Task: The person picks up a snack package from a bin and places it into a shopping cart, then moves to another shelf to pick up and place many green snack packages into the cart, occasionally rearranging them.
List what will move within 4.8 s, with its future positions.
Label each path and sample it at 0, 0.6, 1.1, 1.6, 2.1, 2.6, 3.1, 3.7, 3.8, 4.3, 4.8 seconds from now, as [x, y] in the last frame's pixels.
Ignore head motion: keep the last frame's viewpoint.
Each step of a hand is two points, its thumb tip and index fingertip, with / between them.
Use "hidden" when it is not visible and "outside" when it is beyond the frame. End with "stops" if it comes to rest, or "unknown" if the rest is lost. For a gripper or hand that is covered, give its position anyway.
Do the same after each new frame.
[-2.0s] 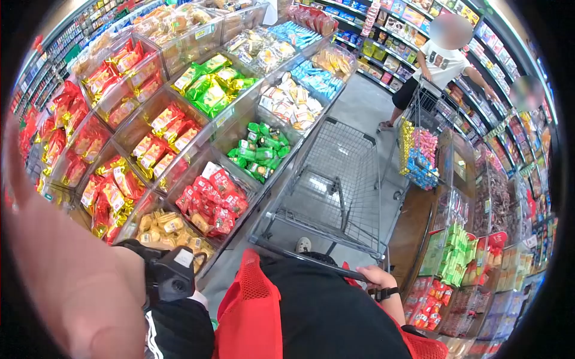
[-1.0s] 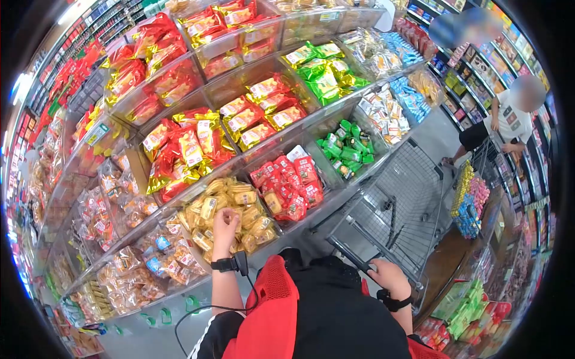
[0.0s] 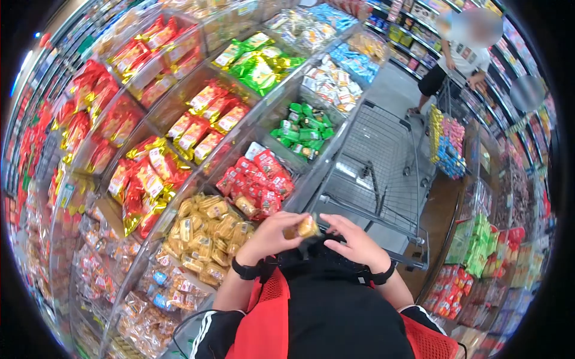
gray wire shopping cart: [376, 178] [376, 178] [369, 157] [363, 154] [366, 159] [357, 166] [357, 194] [352, 215] [357, 220] [356, 231] [356, 236]
small yellow snack pack: [306, 228] [370, 205] [341, 211] [332, 210] [322, 214] stops
left hand: [299, 238]/[307, 214] [324, 219]/[316, 193] [315, 209]/[315, 197] [320, 201]/[319, 189] [317, 208]/[317, 192] [307, 220]/[307, 202] [288, 240]/[289, 223] [277, 270]/[273, 254] [270, 277]/[265, 261] [270, 306]/[266, 295] [191, 246]/[178, 236]
right hand: [327, 243]/[322, 218] [390, 190]/[391, 181] [351, 190]/[350, 185] [342, 199]/[338, 192] [346, 201]/[344, 201] [338, 202]/[337, 200] [373, 269]/[377, 269] [354, 310]/[362, 309] [351, 316]/[358, 314] [353, 324]/[359, 322] [345, 337]/[352, 334]

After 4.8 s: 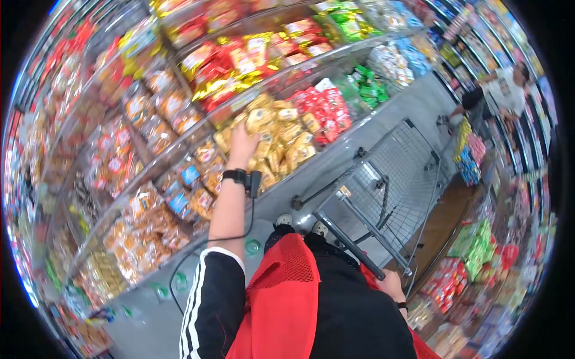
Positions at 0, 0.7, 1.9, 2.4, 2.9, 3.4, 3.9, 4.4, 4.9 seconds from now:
gray wire shopping cart: [386, 193] [384, 178] stops
small yellow snack pack: [344, 192] [344, 192] [340, 208] [348, 205] [371, 170] [334, 147] [345, 134] [309, 123] hidden
small yellow snack pack: [241, 126] [376, 221] [316, 190] [277, 143] [263, 159] hidden hidden hidden hidden
left hand: [258, 134]/[247, 121] [371, 219]/[374, 216] [312, 185]/[309, 188] [273, 142]/[271, 143] [263, 161]/[258, 154] [234, 198]/[237, 191] [226, 217]/[227, 209] [213, 214]/[215, 205] [292, 214]/[297, 193]
right hand: [374, 277]/[379, 276] [386, 236]/[392, 212] [345, 185]/[344, 187] [348, 188]/[351, 185] [375, 147]/[375, 142] [322, 129]/[323, 124] [331, 136]/[335, 123] [294, 129]/[294, 112] [387, 224]/[390, 213]

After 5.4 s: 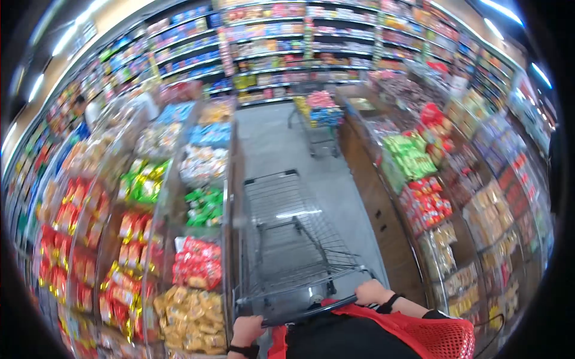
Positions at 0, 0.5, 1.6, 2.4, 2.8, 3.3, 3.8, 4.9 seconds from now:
gray wire shopping cart: [289, 238] [297, 226] [355, 205] [366, 199] [369, 197] [365, 191] [360, 189] [356, 193]
light green snack pack: hidden hidden hidden hidden hidden [410, 167] [399, 157] [332, 233]
left hand: [265, 328]/[260, 324] [270, 311]/[268, 309] [343, 261]/[332, 256] [357, 255]/[352, 252] [366, 252]/[358, 247] [365, 245]/[357, 248] [369, 237]/[361, 239] [362, 231]/[362, 226]
right hand: [357, 301]/[360, 298] [363, 283]/[364, 283] [410, 248]/[412, 245] [425, 237]/[426, 236] [426, 236]/[427, 233] [414, 164]/[416, 163] [399, 158]/[405, 151] [344, 219]/[339, 213]

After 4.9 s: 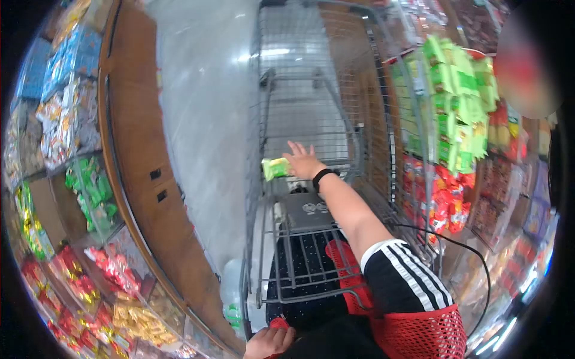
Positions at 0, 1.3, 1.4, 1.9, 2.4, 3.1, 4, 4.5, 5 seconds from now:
gray wire shopping cart: [322, 157] [345, 171] [346, 172] [344, 169] [328, 163] [310, 158] [334, 155] [349, 158] [344, 157]
bunch of light green snack packs: hidden [471, 152] [475, 153] [474, 133] [405, 158] [284, 158] stops
bunch of light green snack packs: hidden hidden hidden hidden hidden hidden hidden [456, 80] [446, 57]
left hand: [288, 336]/[290, 327] [299, 341]/[294, 337] [300, 340]/[294, 337] [298, 339]/[294, 338] [299, 338]/[292, 332] [285, 337]/[288, 324] [302, 337]/[295, 325] stops
right hand: [292, 171]/[286, 155] [458, 158]/[472, 147] [460, 160]/[479, 142] [457, 133]/[470, 130] [411, 141]/[423, 123] [291, 152]/[297, 151] [376, 129]/[371, 115] [441, 86]/[462, 73] [438, 51]/[446, 55]

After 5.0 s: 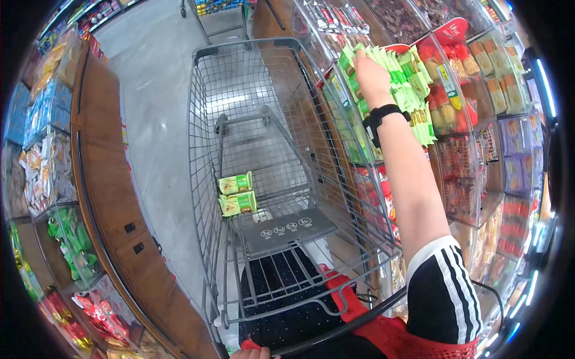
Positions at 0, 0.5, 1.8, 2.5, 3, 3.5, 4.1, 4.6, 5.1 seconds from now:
bunch of light green snack packs: [355, 61] [361, 68] [234, 192] stops
light green snack pack: hidden hidden [353, 75] [353, 75] [353, 75] [353, 75] [359, 59] [234, 202] [240, 211]
left hand: [274, 354]/[265, 357] [275, 354]/[265, 355] [273, 355]/[260, 346] [271, 354]/[260, 344] [264, 355]/[259, 343] [265, 355]/[259, 342] [274, 353]/[263, 352] outside/[223, 358] [151, 319]/[157, 301]
right hand: [350, 59]/[360, 59] [376, 53]/[383, 57] [246, 177]/[250, 178] [245, 206]/[242, 199] [241, 188]/[233, 177] [239, 166]/[232, 153] [364, 79]/[370, 63] [244, 200]/[241, 188] [277, 174]/[267, 162]

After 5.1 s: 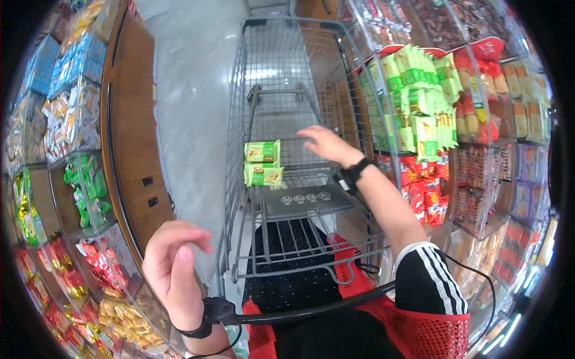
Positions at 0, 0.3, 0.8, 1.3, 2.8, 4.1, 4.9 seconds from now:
light green snack pack: hidden [408, 91] [409, 93] [262, 149] stops
light green snack pack: hidden hidden hidden [396, 125] [422, 133] [259, 173] [259, 173]
light green snack pack: hidden hidden hidden hidden [392, 73] [392, 73] [381, 66]
left hand: [184, 249]/[193, 233] [256, 172]/[264, 166] [196, 119]/[201, 111] [196, 120]/[205, 113] [223, 133]/[220, 125] [241, 133]/[220, 120] [241, 135]/[217, 121]
right hand: [309, 144]/[300, 132] [394, 95]/[401, 80] [411, 96]/[421, 83] [273, 149]/[278, 139] [420, 149]/[436, 132] [378, 99]/[381, 81] [380, 87]/[391, 80]

